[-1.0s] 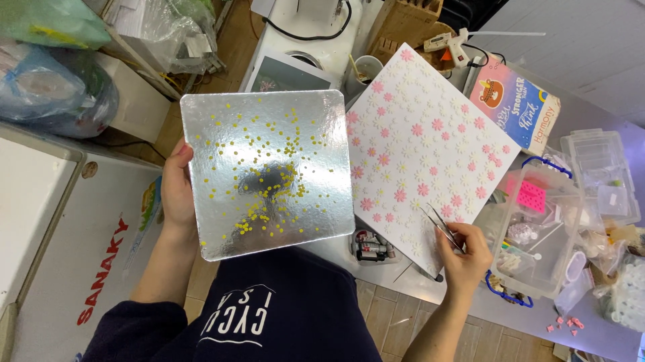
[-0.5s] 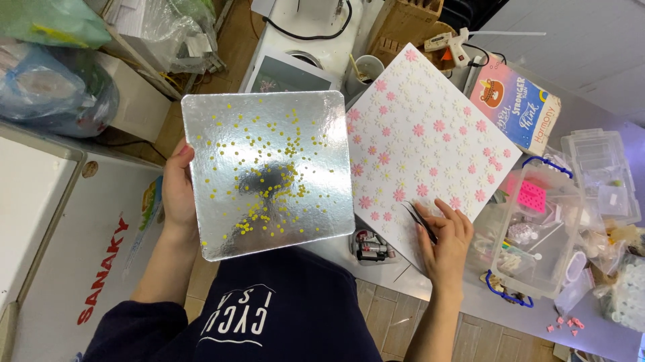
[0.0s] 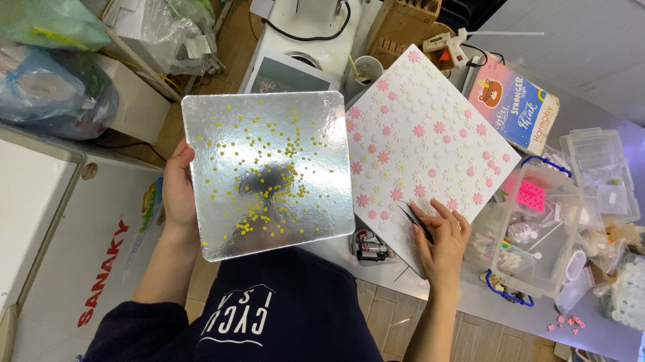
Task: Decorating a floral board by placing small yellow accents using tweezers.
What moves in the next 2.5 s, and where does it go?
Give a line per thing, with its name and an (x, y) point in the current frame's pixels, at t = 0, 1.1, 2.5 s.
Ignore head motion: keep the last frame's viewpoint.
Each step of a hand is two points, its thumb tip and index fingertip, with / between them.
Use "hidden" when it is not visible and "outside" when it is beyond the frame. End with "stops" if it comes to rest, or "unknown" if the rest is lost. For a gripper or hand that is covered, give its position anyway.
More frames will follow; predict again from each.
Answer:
silver square board with yellow dots: (269, 173) (329, 186) (302, 182)
metal tweezers: (417, 223) (393, 238) (443, 214)
left hand: (187, 150)/(212, 128) (255, 148)/(282, 133) (226, 152)/(252, 134)
right hand: (418, 225)/(429, 219) (396, 244)/(405, 235) (441, 215)/(448, 210)

